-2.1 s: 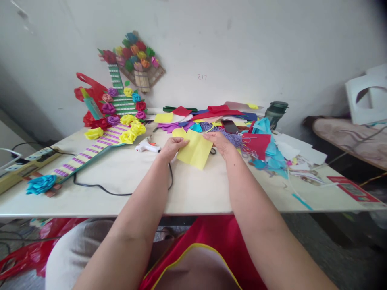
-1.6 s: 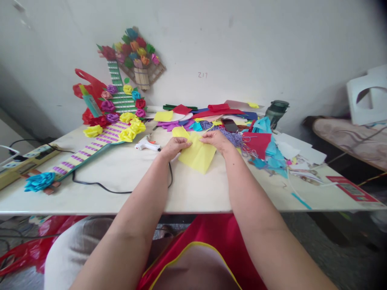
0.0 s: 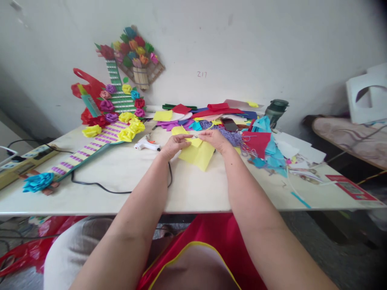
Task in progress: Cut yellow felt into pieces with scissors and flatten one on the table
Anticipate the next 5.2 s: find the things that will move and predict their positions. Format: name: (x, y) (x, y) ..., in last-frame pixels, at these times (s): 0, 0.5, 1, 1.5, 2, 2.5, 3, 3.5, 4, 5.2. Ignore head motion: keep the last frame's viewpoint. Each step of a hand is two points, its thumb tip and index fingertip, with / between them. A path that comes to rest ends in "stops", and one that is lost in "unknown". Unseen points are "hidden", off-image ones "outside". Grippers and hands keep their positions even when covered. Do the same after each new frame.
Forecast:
yellow felt sheet: (197, 153) (195, 158) (193, 155) (195, 156) (197, 158) (193, 156) (195, 157) (193, 147) (193, 149) (193, 150)
left hand: (191, 145)/(193, 137) (194, 144)/(188, 149) (194, 142)/(188, 147) (194, 142)/(187, 149) (197, 145)/(192, 147) (195, 143)/(191, 146) (196, 146)/(190, 146) (189, 135)/(184, 139) stops

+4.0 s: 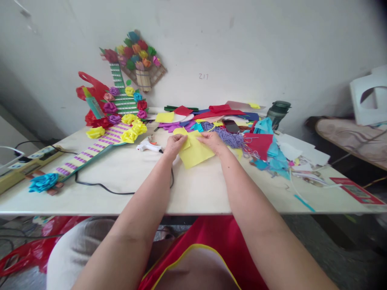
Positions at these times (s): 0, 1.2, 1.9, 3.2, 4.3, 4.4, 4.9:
yellow felt sheet: (195, 151) (195, 152) (195, 153) (195, 152) (191, 142) stops
left hand: (188, 136)/(184, 143) (189, 135)/(185, 143) (193, 138)/(187, 142) (188, 135)/(183, 143) (179, 129)/(177, 140) (181, 130)/(177, 141) (182, 133)/(179, 141)

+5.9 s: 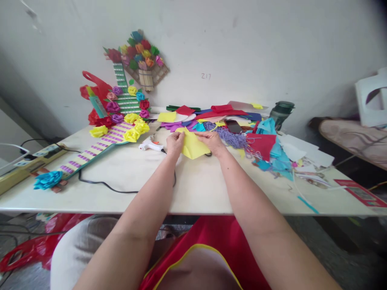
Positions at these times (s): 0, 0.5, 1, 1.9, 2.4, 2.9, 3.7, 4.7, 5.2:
yellow felt sheet: (194, 145) (194, 145) (194, 147) (193, 148) (196, 148) (196, 148) (189, 135) (195, 142) (196, 143)
right hand: (196, 137)/(194, 134) (201, 140)/(193, 138) (197, 140)/(192, 139) (191, 142)/(192, 140) (197, 134)/(197, 141) (195, 137)/(198, 143) (187, 141)/(188, 142) (198, 139)/(201, 141) (200, 139)/(197, 138)

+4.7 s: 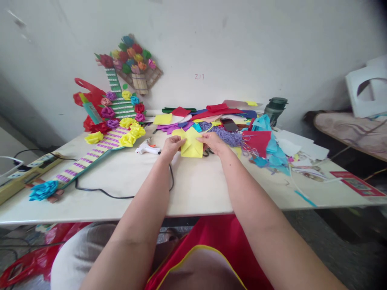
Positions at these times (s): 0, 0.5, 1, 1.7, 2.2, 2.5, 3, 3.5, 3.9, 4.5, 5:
left hand: (189, 141)/(182, 144) (185, 142)/(184, 141) (184, 141)/(184, 140) (186, 143)/(187, 138) (186, 141)/(187, 138) (189, 144)/(188, 137) (190, 141)/(181, 145) (188, 138)/(179, 145) (190, 141)/(185, 145) stops
right hand: (194, 139)/(197, 141) (196, 140)/(193, 139) (199, 140)/(194, 137) (195, 140)/(193, 134) (193, 141)/(191, 136) (194, 139)/(192, 140) (193, 138)/(195, 141) (191, 141)/(195, 144) (194, 135)/(195, 142) (194, 141)/(197, 142) (193, 146)/(189, 134)

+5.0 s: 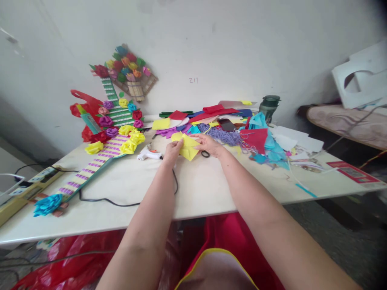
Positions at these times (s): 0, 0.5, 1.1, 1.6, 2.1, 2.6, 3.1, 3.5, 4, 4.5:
yellow felt sheet: (189, 147) (188, 144) (189, 143) (189, 145) (190, 143) (190, 143) (189, 141) (189, 141) (188, 139) (186, 140)
left hand: (184, 139)/(183, 146) (186, 142)/(180, 136) (183, 140)/(183, 142) (180, 139)/(181, 140) (182, 141)/(182, 141) (180, 140)/(182, 140) stops
right hand: (194, 149)/(189, 137) (194, 140)/(191, 136) (196, 137)/(195, 140) (192, 140)/(193, 142) (194, 140)/(195, 141) (193, 139)/(194, 140) (195, 138)/(195, 138) (194, 137)/(195, 140) (194, 138)/(194, 140) (192, 142)/(193, 143)

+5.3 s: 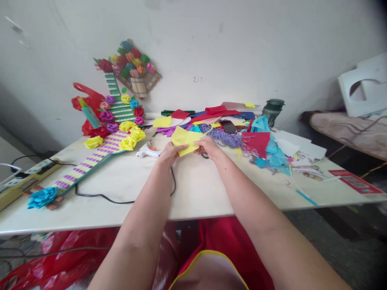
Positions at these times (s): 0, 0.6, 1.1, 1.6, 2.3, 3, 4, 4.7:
yellow felt sheet: (186, 140) (176, 137) stops
black-handled scissors: (205, 155) (205, 155) (204, 147) (203, 142) (194, 146) stops
left hand: (188, 147)/(186, 139) (181, 141)/(175, 136) stops
right hand: (192, 141)/(194, 144) (209, 151)/(207, 147) (207, 150)/(206, 146) (201, 142)/(199, 140) (191, 143)/(192, 148) (190, 144)/(193, 148) stops

